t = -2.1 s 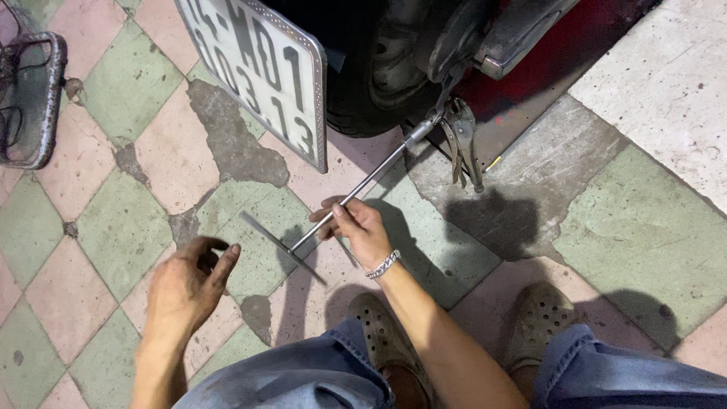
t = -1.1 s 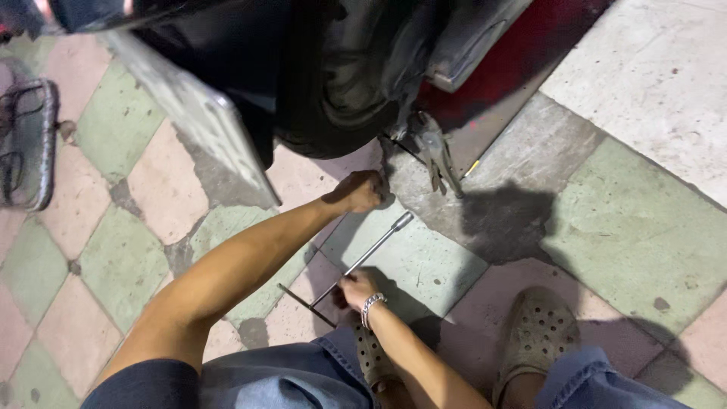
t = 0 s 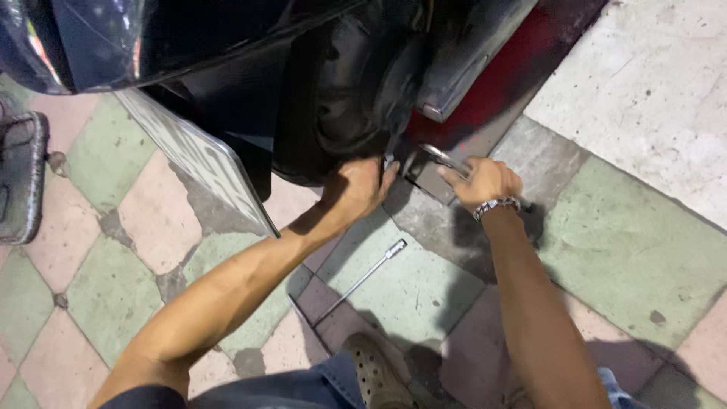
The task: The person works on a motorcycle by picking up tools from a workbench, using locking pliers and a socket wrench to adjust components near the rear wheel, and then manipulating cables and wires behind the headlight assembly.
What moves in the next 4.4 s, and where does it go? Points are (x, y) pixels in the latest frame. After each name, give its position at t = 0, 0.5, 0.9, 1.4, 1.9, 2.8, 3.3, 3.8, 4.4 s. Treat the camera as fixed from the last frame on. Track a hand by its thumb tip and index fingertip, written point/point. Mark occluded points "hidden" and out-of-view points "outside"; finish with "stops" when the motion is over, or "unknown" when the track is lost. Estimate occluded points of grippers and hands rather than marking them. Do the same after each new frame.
locking pliers: (457, 167) (417, 187) (415, 182) (427, 183) (452, 245) stops
long brake cable: hidden hidden hidden hidden hidden hidden hidden (523, 107) (542, 90)
small coil spring: hidden hidden hidden hidden hidden (413, 209) (398, 180) (428, 209) (482, 193)
left hand: (392, 169)/(387, 142) (417, 230)/(418, 209) (409, 234)/(409, 230) (397, 239)/(389, 225) (385, 164)/(388, 163) (414, 203)/(401, 163) (403, 184)/(387, 173) (447, 214)/(444, 200) (506, 201)/(492, 201)
right hand: (438, 171)/(463, 171) (405, 200)/(425, 192) (401, 195)/(409, 194) (417, 197)/(425, 211) (442, 194)/(450, 200) (473, 67)/(461, 66) (456, 74)/(447, 72) (525, 86)/(512, 108) (541, 78)/(522, 100)

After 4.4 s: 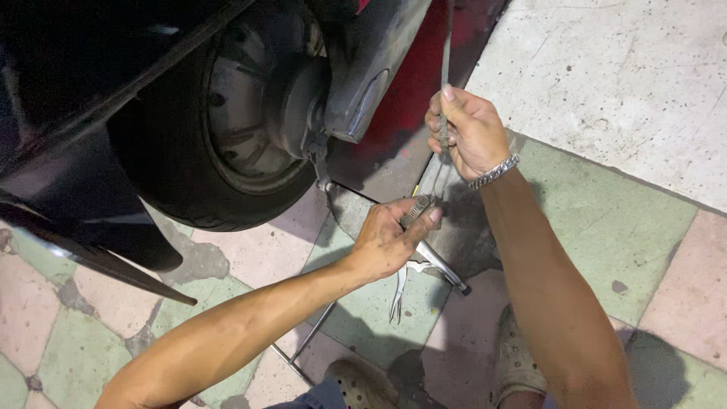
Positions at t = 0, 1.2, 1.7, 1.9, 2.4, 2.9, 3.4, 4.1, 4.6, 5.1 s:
T-handle socket wrench: (323, 318) (323, 318) (323, 318) (323, 318) (326, 297) outside hidden hidden outside outside
locking pliers: (425, 261) (425, 261) (425, 261) (410, 251) (417, 291) outside hidden hidden outside outside
long brake cable: (444, 102) (437, 103) (425, 108) (425, 108) (425, 108) hidden hidden hidden hidden hidden
small coil spring: (417, 210) (418, 218) (391, 168) (389, 172) hidden hidden hidden outside outside outside
left hand: (439, 215)/(431, 214) (424, 233)/(421, 221) (377, 171)/(372, 156) (370, 186)/(369, 176) (340, 300)/(328, 299) outside unknown
right hand: (447, 87)/(435, 111) (445, 100)/(436, 119) (403, 206)/(413, 201) (399, 255)/(423, 225) (418, 306)/(433, 304) outside unknown

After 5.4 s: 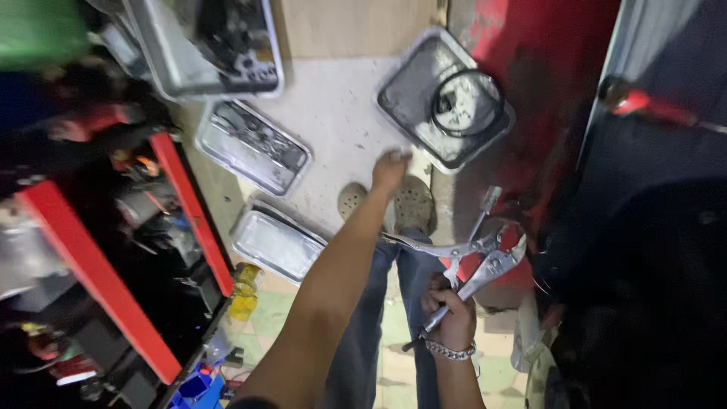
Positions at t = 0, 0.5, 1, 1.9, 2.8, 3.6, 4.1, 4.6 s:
T-handle socket wrench: (457, 264) outside outside hidden hidden hidden hidden hidden
locking pliers: (477, 264) (416, 365) outside outside outside outside outside hidden
left hand: (410, 162)/(402, 159) outside outside outside unknown
right hand: (441, 296)/(438, 285) outside outside outside outside outside outside outside

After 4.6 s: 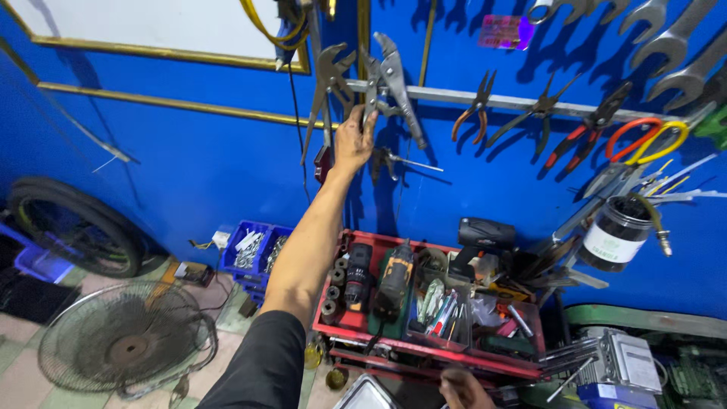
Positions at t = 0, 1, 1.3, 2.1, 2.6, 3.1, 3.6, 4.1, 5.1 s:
left hand: (374, 112)/(369, 107) outside outside outside outside outside outside outside unknown
right hand: (445, 367)/(449, 357) outside outside outside outside outside outside outside unknown

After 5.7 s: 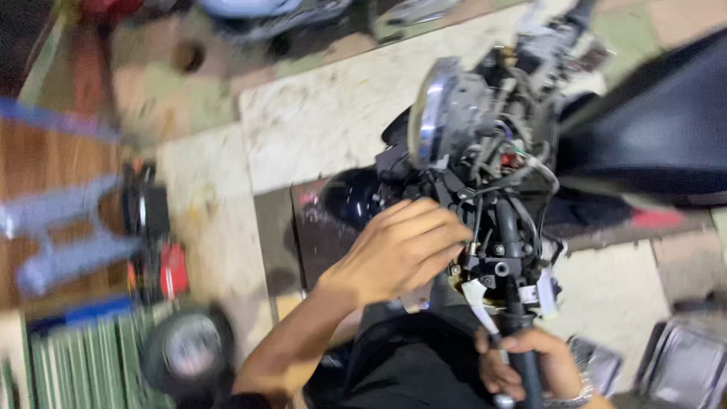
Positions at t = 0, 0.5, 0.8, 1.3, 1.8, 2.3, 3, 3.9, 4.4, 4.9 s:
silver brake lever: (486, 324) (486, 338) (467, 330) (486, 294) (492, 316) (483, 315) (466, 310) (454, 304) (447, 320) (436, 319)
left hand: (455, 256)/(459, 241) (465, 247)/(492, 236) (484, 234)/(489, 221) (473, 233)/(479, 213) (458, 250)/(472, 234) (456, 262)/(475, 231) (436, 273)/(452, 246) (411, 274)/(420, 272) (485, 202)/(506, 193) (473, 198)/(502, 175)
right hand: (509, 337)/(483, 344) (507, 345)/(489, 328) (502, 350)/(486, 342) (473, 313)/(565, 310) (495, 336)/(529, 331) (483, 335)/(512, 350) (456, 314)/(478, 334) (443, 301)/(459, 323) (435, 311)/(462, 326) (437, 309)/(463, 329)

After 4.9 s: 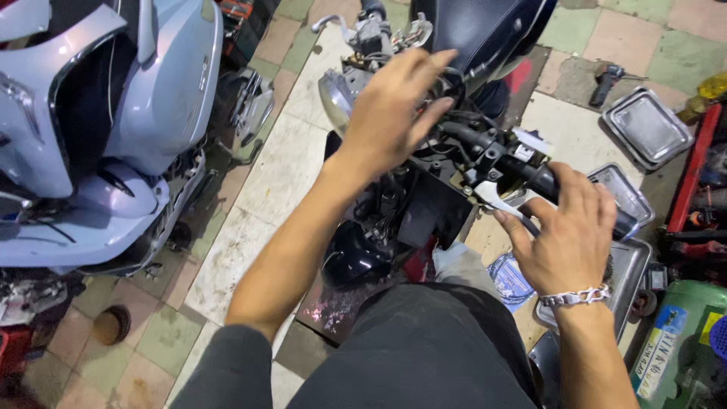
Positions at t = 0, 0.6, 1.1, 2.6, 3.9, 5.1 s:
long brake cable: hidden hidden (354, 198) (382, 220) (455, 323) (402, 260)
silver brake lever: (508, 209) (498, 222) (498, 222) (498, 222) (498, 222) hidden
left hand: (435, 113)/(434, 81) (386, 168)/(386, 170) (361, 208)/(363, 215) (366, 251)/(364, 255) (387, 235)/(389, 236) (267, 270)/(271, 275)
right hand: (497, 217)/(526, 208) (496, 215)/(526, 202) (412, 236)/(408, 219) (400, 159)/(397, 172) (425, 305)/(417, 294) (394, 234)/(384, 238)

